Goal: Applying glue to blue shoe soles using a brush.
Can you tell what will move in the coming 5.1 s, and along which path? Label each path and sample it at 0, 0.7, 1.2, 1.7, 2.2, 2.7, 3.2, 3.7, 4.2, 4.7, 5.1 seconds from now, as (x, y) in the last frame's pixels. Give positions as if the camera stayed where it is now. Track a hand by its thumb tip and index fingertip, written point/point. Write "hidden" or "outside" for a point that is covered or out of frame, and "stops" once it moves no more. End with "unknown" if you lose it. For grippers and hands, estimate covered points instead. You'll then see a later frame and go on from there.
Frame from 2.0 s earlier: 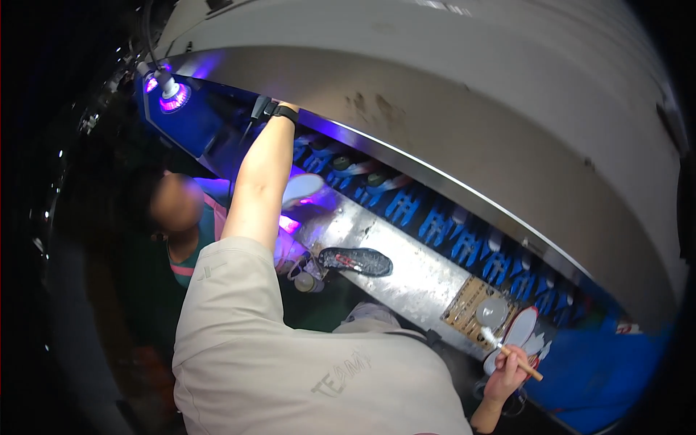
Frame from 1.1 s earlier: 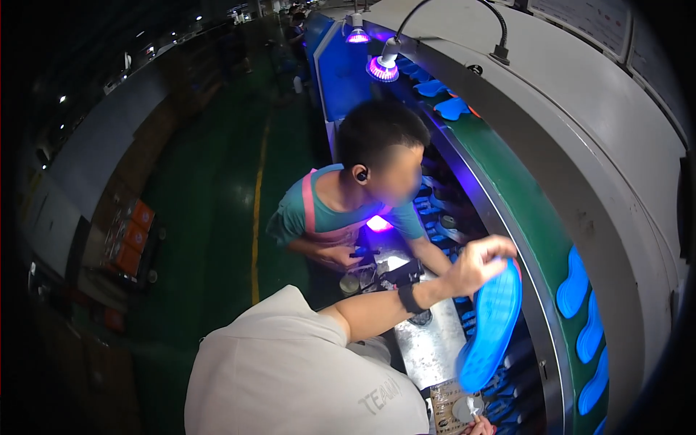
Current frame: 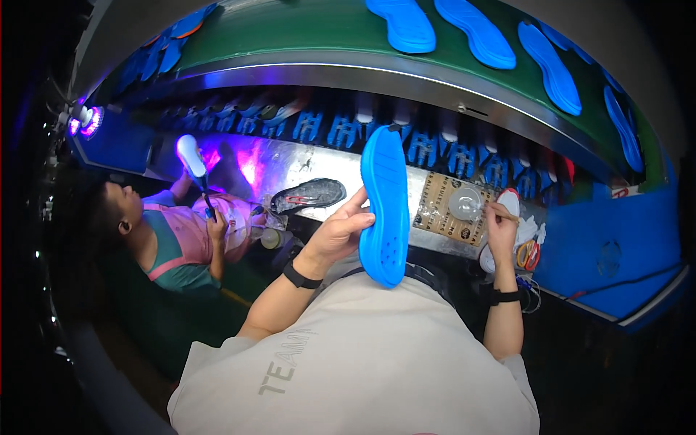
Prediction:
wooden-handled glue brush: (498, 212) (472, 210) (480, 195) (471, 229) (472, 248) (491, 236) (457, 242) (484, 231) (493, 232) (489, 234) (485, 233)
blue shoe sole: (385, 207) (394, 214) (393, 222) (391, 216) (388, 212) (368, 191) (381, 200) (349, 186) (366, 14) stops
left hand: (372, 219)/(384, 181) (377, 231)/(395, 190) (375, 237)/(398, 196) (375, 231)/(393, 187) (370, 225)/(392, 186) (348, 204)/(368, 165) (363, 215)/(376, 170) (325, 185)/(362, 178) (325, 59)/(360, 63) (219, 40)/(216, 40) (226, 50)/(220, 51)
right hand: (488, 207)/(487, 206) (460, 206)/(455, 196) (467, 192)/(463, 180) (457, 227)/(452, 221) (459, 250)/(452, 242) (489, 239)/(478, 229) (445, 243)/(438, 231) (481, 231)/(474, 222) (493, 232)/(487, 224) (483, 229)/(479, 223) (474, 223)/(471, 218)

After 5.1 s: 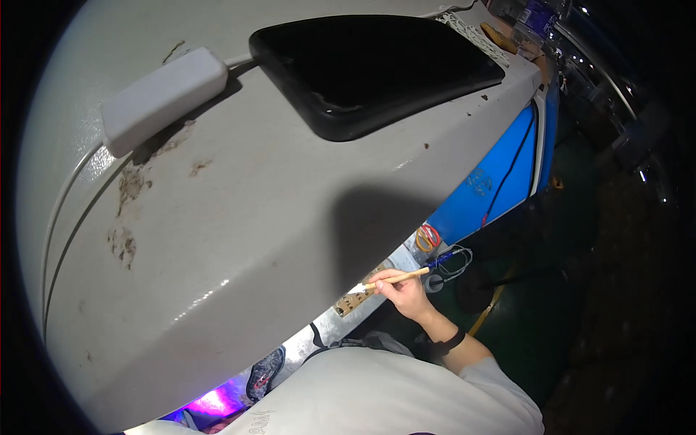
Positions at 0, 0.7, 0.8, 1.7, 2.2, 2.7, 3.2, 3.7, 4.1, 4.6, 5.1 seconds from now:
wooden-handled glue brush: (389, 279) (404, 263) (405, 259) (375, 255) (372, 269) (353, 293) (371, 292) (385, 306) (381, 310) (377, 312) (375, 315)
blue shoe sole: hidden hidden (150, 314) (219, 339) (280, 340) (309, 332) (313, 325) (303, 325) (296, 326) (286, 325) (284, 327)
left hand: (106, 316)/(102, 319) (139, 331)/(131, 335) (146, 319)/(138, 326) (240, 381)/(229, 330) (307, 378)/(283, 339) (335, 371)/(302, 334) (338, 366)/(308, 326) (330, 366)/(299, 324) (328, 371)/(296, 326) (328, 373)/(284, 327) (329, 375)/(281, 330)
right hand: (377, 284)/(371, 282) (390, 270)/(386, 268) (393, 264)/(389, 264) (368, 261)/(369, 260) (368, 275)/(360, 272) (348, 300)/(337, 297) (365, 301)/(355, 299) (379, 312)/(368, 314) (375, 315)/(365, 317) (371, 320)/(361, 321) (370, 320)/(359, 322)

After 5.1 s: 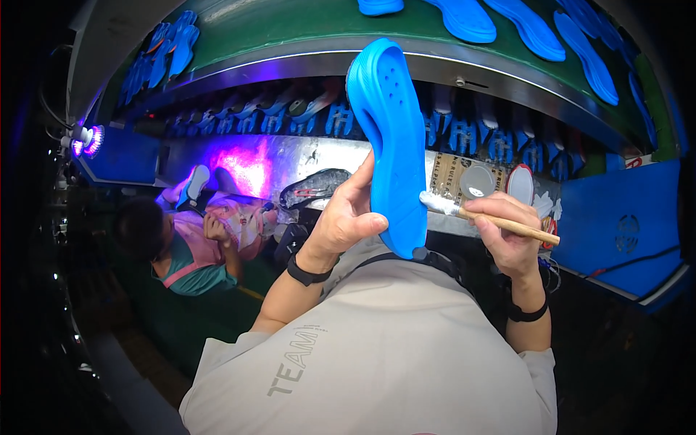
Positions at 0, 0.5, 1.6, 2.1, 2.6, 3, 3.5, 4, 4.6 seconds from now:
wooden-handled glue brush: (489, 219) (510, 202) (507, 216) (517, 233) (525, 213) (495, 184) (503, 194) (483, 182) (483, 177)
blue shoe sole: (391, 150) (379, 149) outside stops
blue shoe sole: hidden hidden hidden hidden hidden (295, 134) (384, 205) (391, 198) (396, 207)
left hand: (387, 221)/(388, 145) (366, 204)/(384, 149) (259, 17)/(281, 15) (186, 33)/(191, 43) (179, 70)/(174, 86) (227, 104)/(225, 91) (363, 221)/(393, 192) (377, 217)/(396, 180) (380, 226)/(405, 193)
right hand: (478, 219)/(468, 208) (509, 205)/(498, 193) (506, 214)/(500, 206) (517, 229)/(511, 223) (516, 206)/(512, 203) (493, 186)/(493, 186) (497, 187)/(496, 184) (474, 180)/(467, 171) (471, 174)/(465, 165)

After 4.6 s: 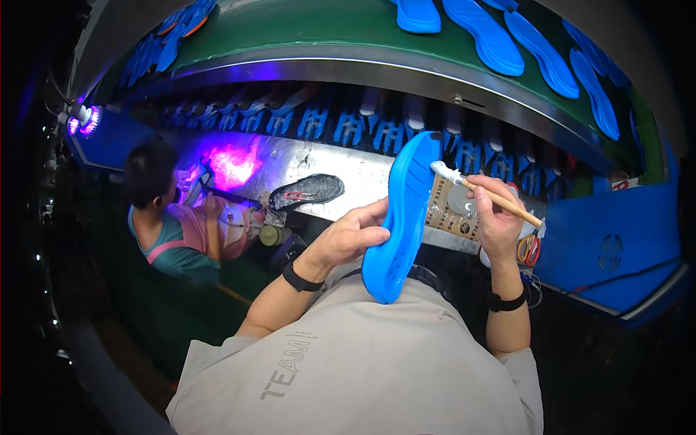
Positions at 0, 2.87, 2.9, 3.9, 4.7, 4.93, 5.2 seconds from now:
wooden-handled glue brush: (486, 194) (490, 201) (485, 199) (493, 205) (470, 188) (453, 178) (450, 188)
blue shoe sole: (401, 216) hidden hidden (361, 12) stops
blue shoe sole with orange underside: hidden hidden hidden (307, 74) (364, 170) (370, 177) (375, 179)
left hand: (388, 233)/(409, 204) (223, 34)/(218, 30) (230, 34)/(225, 28) (257, 82)/(318, 75) (361, 220)/(364, 159) (364, 224)/(371, 164) (366, 226)/(372, 166)
right hand: (475, 190)/(470, 181) (477, 193)/(473, 194) (477, 194)/(474, 195) (487, 199)/(486, 197) (462, 187)/(456, 176) (441, 176)/(435, 163) (438, 186)/(432, 176)

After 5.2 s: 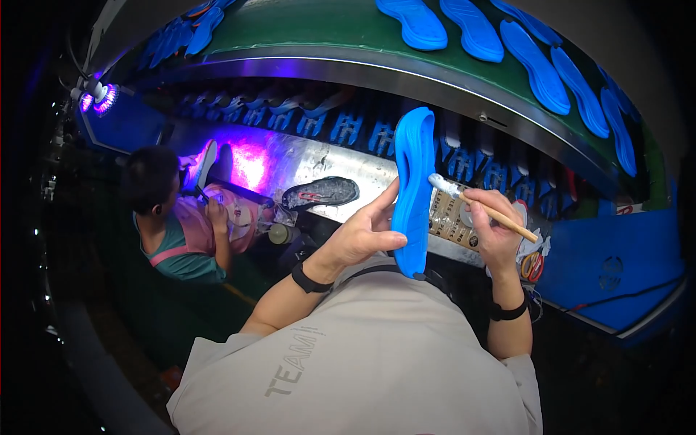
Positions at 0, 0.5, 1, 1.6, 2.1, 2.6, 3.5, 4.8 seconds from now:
wooden-handled glue brush: (484, 208) (488, 221) (489, 225) (482, 230) (477, 235) (499, 229) (503, 232) (500, 199)
blue shoe sole with orange underside: (413, 192) (417, 185) (419, 179) (408, 169) (401, 163) (349, 144) hidden hidden
left hand: (404, 239)/(407, 178) (407, 230)/(414, 169) (409, 233)/(414, 164) (399, 233)/(404, 154) (391, 228)/(400, 154) (306, 147)/(380, 144) outside (366, 141)/(377, 124)
right hand: (472, 205)/(468, 195) (475, 218)/(470, 210) (478, 225)/(471, 215) (472, 231)/(465, 222) (464, 235)/(457, 230) (506, 227)/(492, 220) (506, 228)/(496, 225) (503, 213)/(499, 212)

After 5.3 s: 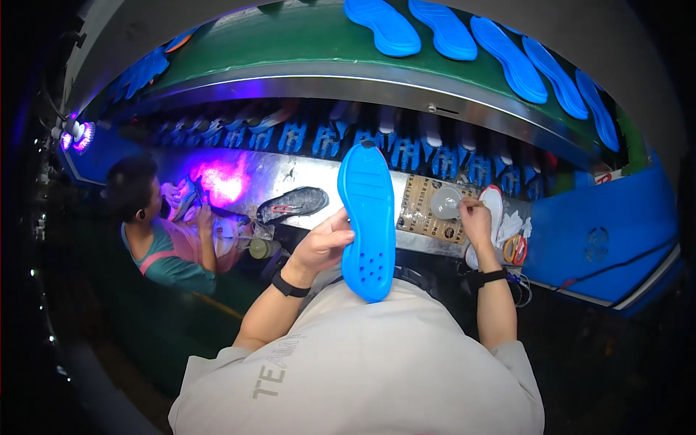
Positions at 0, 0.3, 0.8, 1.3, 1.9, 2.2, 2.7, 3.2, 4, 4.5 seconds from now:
wooden-handled glue brush: (463, 204) (476, 210) (463, 200) (454, 192) (452, 218) (456, 232) (483, 227) (482, 232) (470, 231) (467, 230)
blue shoe sole: (368, 221) (367, 211) (378, 216) (378, 221) (374, 209) (371, 205) (366, 175) (336, 33) hidden hidden
left hand: (352, 233)/(373, 201) (354, 223)/(368, 188) (365, 226)/(383, 193) (362, 232)/(384, 199) (361, 220)/(380, 187) (356, 214)/(379, 183) (341, 172)/(360, 143) (258, 44)/(253, 38) (207, 67)/(199, 63) (226, 71)/(214, 67)
right hand: (463, 202)/(463, 203) (471, 208)/(470, 208) (456, 199)/(448, 189) (441, 192)/(436, 183) (440, 218)/(432, 214) (442, 233)/(434, 228) (483, 226)/(474, 220) (483, 230)/(474, 225) (450, 216)/(446, 214) (454, 223)/(451, 219)

